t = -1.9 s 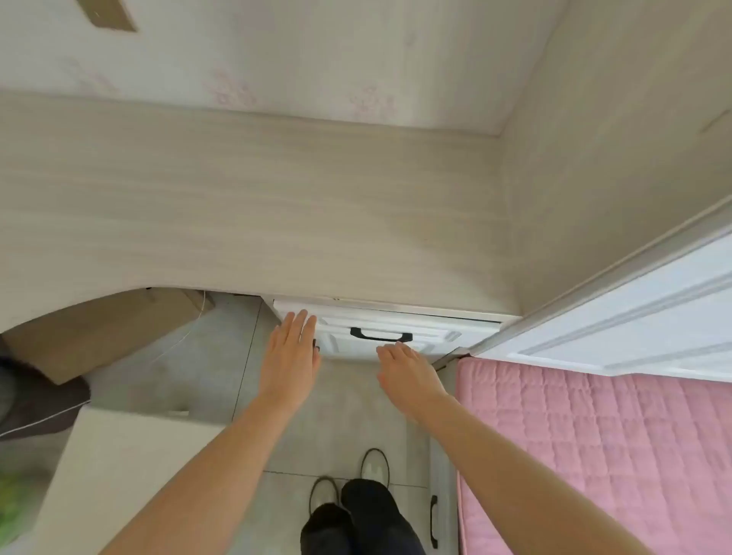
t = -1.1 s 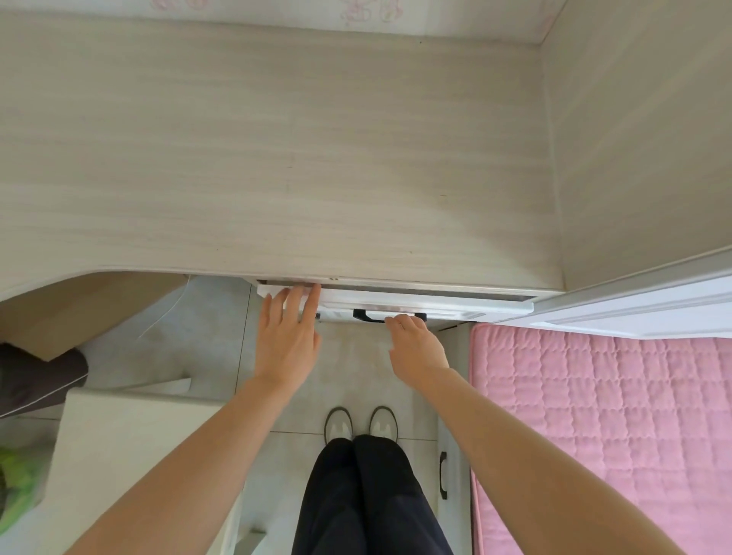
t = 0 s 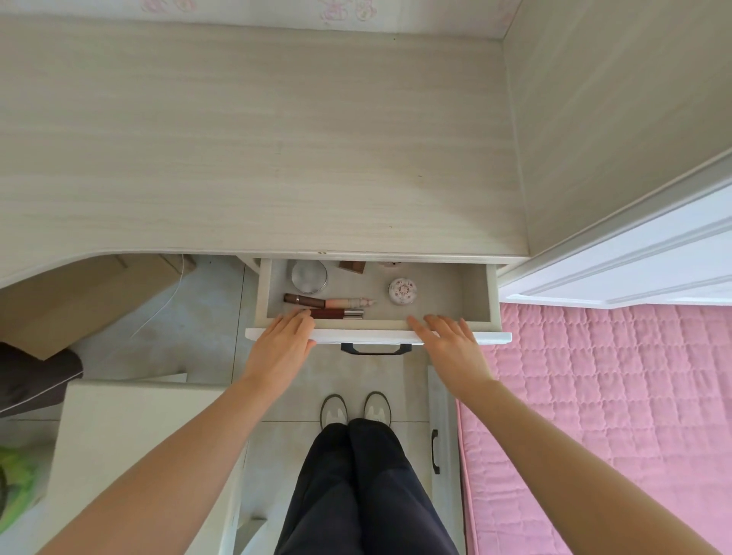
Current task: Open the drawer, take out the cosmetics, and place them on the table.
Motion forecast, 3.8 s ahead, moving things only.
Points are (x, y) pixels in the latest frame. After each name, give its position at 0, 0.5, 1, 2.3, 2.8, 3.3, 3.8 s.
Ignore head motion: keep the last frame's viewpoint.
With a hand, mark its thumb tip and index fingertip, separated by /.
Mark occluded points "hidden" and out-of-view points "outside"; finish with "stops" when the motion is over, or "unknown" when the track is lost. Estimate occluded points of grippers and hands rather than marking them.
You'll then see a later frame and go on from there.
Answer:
white drawer with black handle: (377, 307) (377, 334) (378, 347) (379, 353) stops
round silver compact with ring: (308, 275) (308, 275) (308, 275) (308, 337) (308, 337) (311, 331) (279, 266)
ornate blue and rose-gold compact: (390, 264) (390, 264) (390, 264) (383, 297) (386, 303) (385, 312) (357, 239)
left hand: (303, 355)/(301, 332) (261, 434)/(318, 382) (302, 441)/(313, 408) (324, 345)/(311, 314) (326, 352)/(316, 319) (329, 344)/(315, 310) (302, 282)/(281, 238)
right hand: (444, 347)/(414, 312) (451, 416)/(418, 379) (435, 436)/(412, 408) (374, 326)/(396, 292) (386, 332)/(397, 300) (383, 343)/(387, 298) (359, 273)/(354, 216)

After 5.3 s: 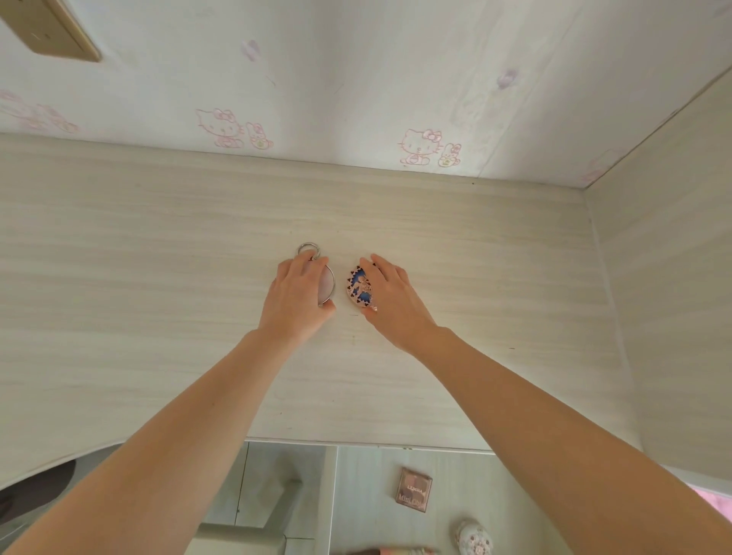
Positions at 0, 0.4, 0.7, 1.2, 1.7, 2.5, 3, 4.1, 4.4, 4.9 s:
square brown eyeshadow palette: (414, 489) (414, 489) (414, 489) (414, 489) (418, 493) (416, 504) (407, 516) (335, 405) (318, 360) (310, 346)
white patterned cosmetic jar: (472, 539) (472, 539) (472, 539) (472, 539) (473, 537) (472, 545) (480, 546) (424, 402) (385, 353) (373, 339)
left hand: (325, 301)/(323, 257) (326, 304)/(319, 258) (337, 349)/(331, 312) (404, 517)/(408, 487) (421, 512)/(420, 468) (420, 515)/(421, 494) (410, 527)/(413, 507) (338, 410)/(327, 388) (321, 358)/(299, 335) (308, 343)/(291, 326)
right hand: (366, 303)/(365, 255) (379, 310)/(382, 262) (420, 363)/(418, 320) (480, 535)/(467, 488) (466, 541)/(469, 504) (459, 549)/(473, 526) outside/(476, 530) (405, 388)/(428, 378) (361, 344)/(389, 330) (353, 340)/(378, 317)

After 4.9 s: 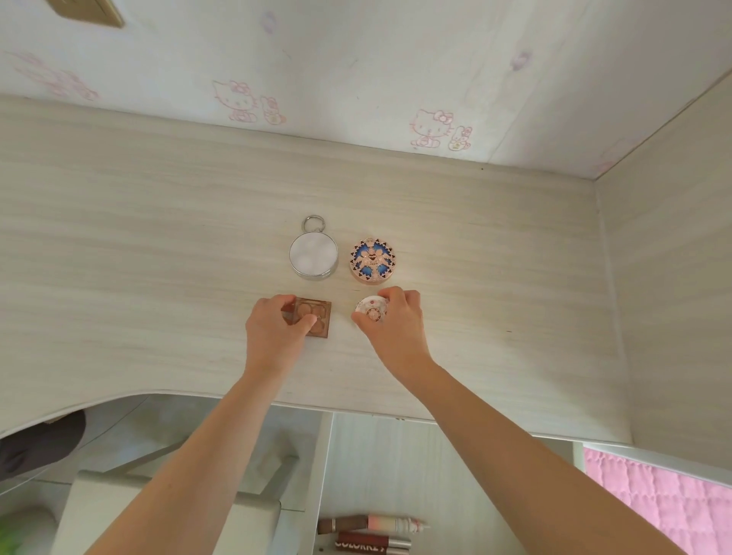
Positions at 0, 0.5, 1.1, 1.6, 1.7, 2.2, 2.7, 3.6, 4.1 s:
square brown eyeshadow palette: (312, 317) (311, 317) (310, 300) stops
white patterned cosmetic jar: (374, 314) (372, 321) (363, 301) stops
short brown lipstick: (343, 524) (343, 524) (343, 524) (343, 524) (343, 524) (350, 523) (357, 522) (364, 521) (365, 527)
left hand: (311, 313)/(295, 296) (323, 340)/(320, 315) (320, 322)/(319, 301) (335, 387)/(334, 358) (342, 418)/(343, 389) (373, 529)/(378, 505) (344, 515)/(352, 509) (366, 522)/(364, 516) (365, 526)/(362, 516)
right hand: (354, 313)/(379, 293) (353, 329)/(385, 292) (354, 312)/(377, 273) (399, 377)/(404, 344) (408, 406)/(410, 375) (424, 522)/(413, 492) (399, 527)/(395, 499) (409, 530)/(409, 522) (391, 551)/(398, 535)

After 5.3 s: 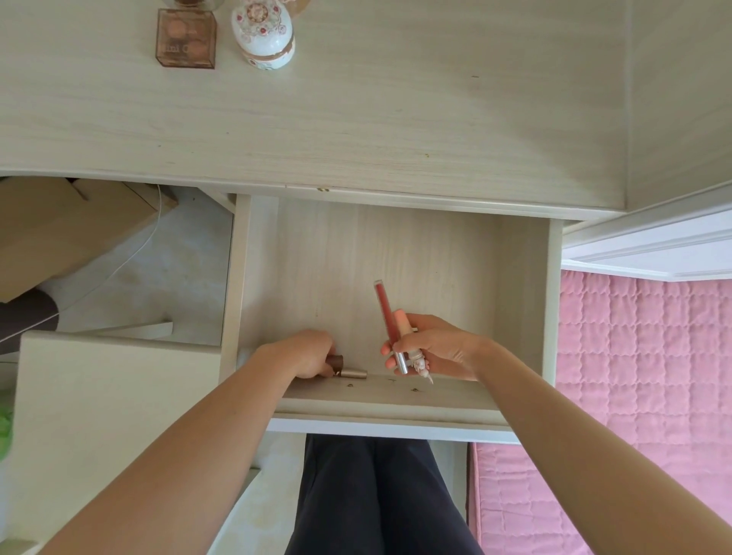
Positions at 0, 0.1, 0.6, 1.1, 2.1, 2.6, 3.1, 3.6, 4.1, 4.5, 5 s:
short brown lipstick: (331, 362) (329, 359) (326, 320) (337, 319) (352, 67) (351, 15) (355, 22) (354, 19) (354, 23) (354, 14) (352, 29)
peach tube with ornate cap: (412, 343) (409, 341) (420, 336) (449, 329) (447, 92) (436, 48) (422, 37) (408, 32) (394, 40) (398, 28) (399, 34)
red lip gloss with silver cap: (391, 326) (391, 325) (401, 325) (426, 312) (422, 80) (416, 43) (382, 25) stops
dark red lip gloss with pale gold cap: (334, 372) (331, 368) (333, 329) (355, 304) (375, 72) (364, 32) (372, 43) stops
left hand: (332, 371)/(322, 365) (328, 369)/(323, 360) (336, 325)/(338, 322) (359, 296)/(359, 288) (379, 46)/(379, 43) (371, 17)/(362, 2) (379, 35)/(359, 8) (362, 19)/(344, 7) (357, 19)/(345, 16) (351, 14)/(343, 10) (341, 154)/(345, 106)
right hand: (388, 354)/(384, 338) (387, 352)/(381, 330) (392, 347)/(389, 326) (420, 305)/(412, 305) (416, 63)/(412, 68) (412, 39)/(411, 41) (411, 35)/(414, 19) (397, 26)/(415, 10) (394, 22)/(409, 11) (404, 21)/(412, 14) (428, 134)/(435, 90)

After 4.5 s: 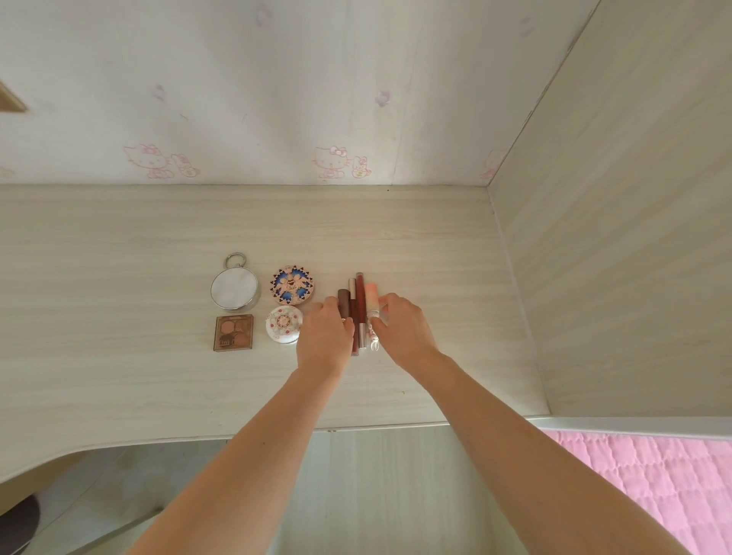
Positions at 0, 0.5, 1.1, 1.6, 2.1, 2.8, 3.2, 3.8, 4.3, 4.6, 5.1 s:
white drawer with black handle: (389, 498) (389, 498) (389, 498) (385, 496) (387, 494) (389, 465) (390, 459) (391, 461) (389, 448) (388, 437) (387, 430)
left hand: (343, 313)/(337, 306) (345, 416)/(345, 383) outside outside outside outside/(381, 508) (365, 535)/(373, 512) (314, 503)/(316, 501) (317, 467)/(319, 468) (317, 447)/(320, 445) (316, 442)/(318, 437)
right hand: (377, 315)/(381, 304) (402, 401)/(402, 368) outside outside outside outside/(421, 507) (438, 511)/(422, 483) (462, 484)/(461, 492) (465, 460)/(458, 463) (459, 442)/(452, 440) (455, 430)/(449, 429)

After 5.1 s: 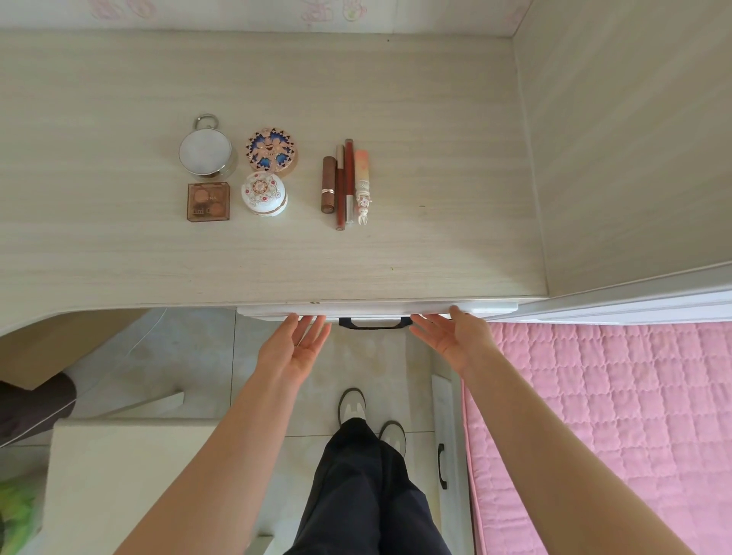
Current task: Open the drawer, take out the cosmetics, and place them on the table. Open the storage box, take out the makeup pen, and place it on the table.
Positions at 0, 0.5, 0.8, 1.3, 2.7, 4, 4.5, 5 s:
left hand: (303, 318)/(306, 315) (303, 308)/(308, 305) (316, 312)/(315, 309) (408, 376)/(411, 357) outside outside outside outside
right hand: (446, 312)/(439, 310) (445, 314)/(445, 303) (454, 323)/(454, 311) (494, 411)/(494, 379) outside outside outside outside

